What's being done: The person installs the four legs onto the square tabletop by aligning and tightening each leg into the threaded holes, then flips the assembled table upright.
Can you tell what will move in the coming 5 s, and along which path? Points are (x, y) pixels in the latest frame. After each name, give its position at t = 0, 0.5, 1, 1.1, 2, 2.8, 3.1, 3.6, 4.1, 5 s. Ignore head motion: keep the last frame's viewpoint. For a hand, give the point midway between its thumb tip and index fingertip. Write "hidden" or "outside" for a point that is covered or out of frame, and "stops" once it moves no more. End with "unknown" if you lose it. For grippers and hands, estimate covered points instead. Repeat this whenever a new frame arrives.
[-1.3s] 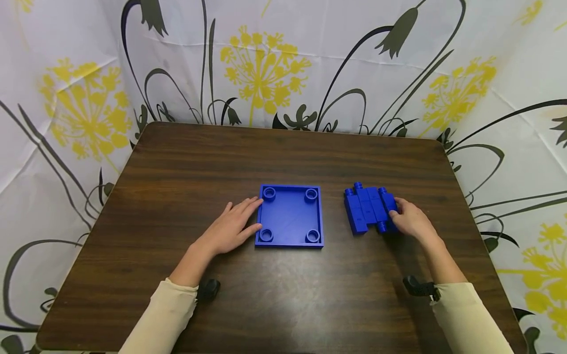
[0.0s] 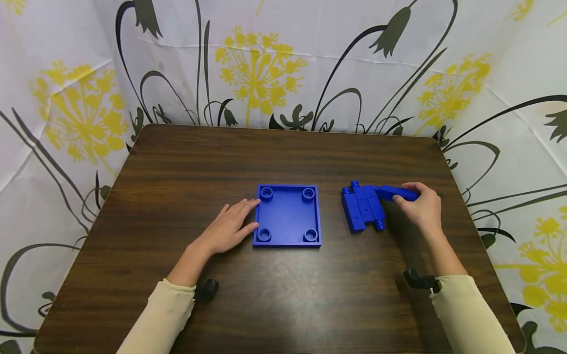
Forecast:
blue square table leg: (397, 194) (371, 172) (312, 177) (302, 176) (267, 178) stops
right hand: (385, 191) (362, 167) (301, 166) (291, 166) (252, 172) (255, 169) (253, 171) stops

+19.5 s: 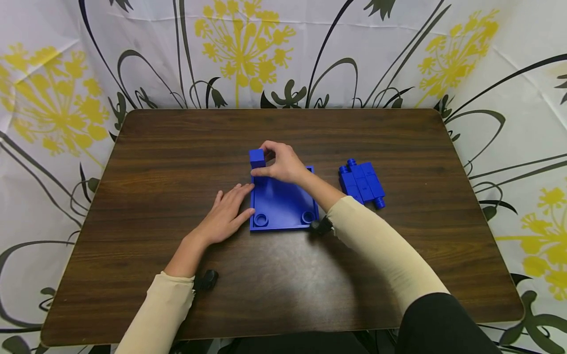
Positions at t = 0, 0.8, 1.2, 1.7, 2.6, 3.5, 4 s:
right hand: (246, 167) (245, 165) (245, 165) (245, 165) (332, 190) (335, 200) (342, 189)

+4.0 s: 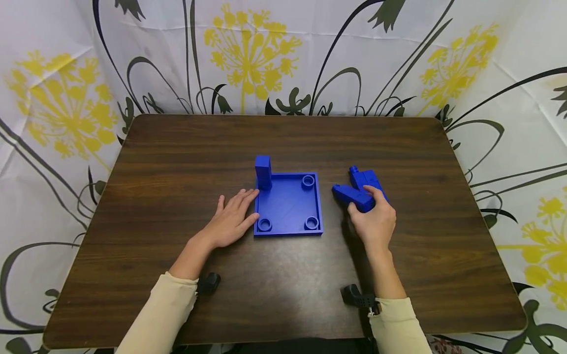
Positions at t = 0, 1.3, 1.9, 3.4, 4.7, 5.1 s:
blue square table leg: (353, 198) (313, 167) stops
right hand: (345, 195) (303, 161) (301, 165) (301, 169) stops

